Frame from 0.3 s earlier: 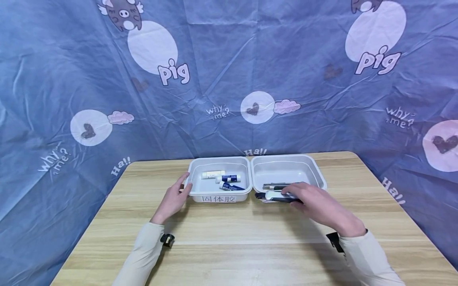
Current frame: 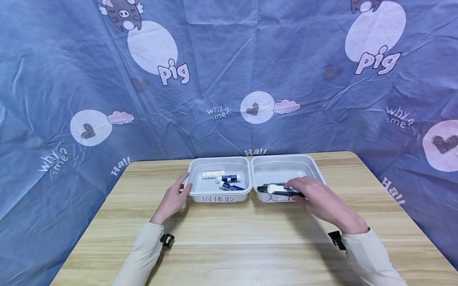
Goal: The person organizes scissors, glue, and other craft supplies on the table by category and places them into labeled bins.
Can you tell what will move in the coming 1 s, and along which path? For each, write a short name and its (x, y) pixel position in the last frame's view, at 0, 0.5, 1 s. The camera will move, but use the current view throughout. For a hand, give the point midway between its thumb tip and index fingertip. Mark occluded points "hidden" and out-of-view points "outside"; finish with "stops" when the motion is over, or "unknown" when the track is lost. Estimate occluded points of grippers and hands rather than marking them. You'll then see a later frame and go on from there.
black and white utility knife: (279, 190) (280, 182) (280, 180)
right hand: (295, 195) (297, 187) (297, 185)

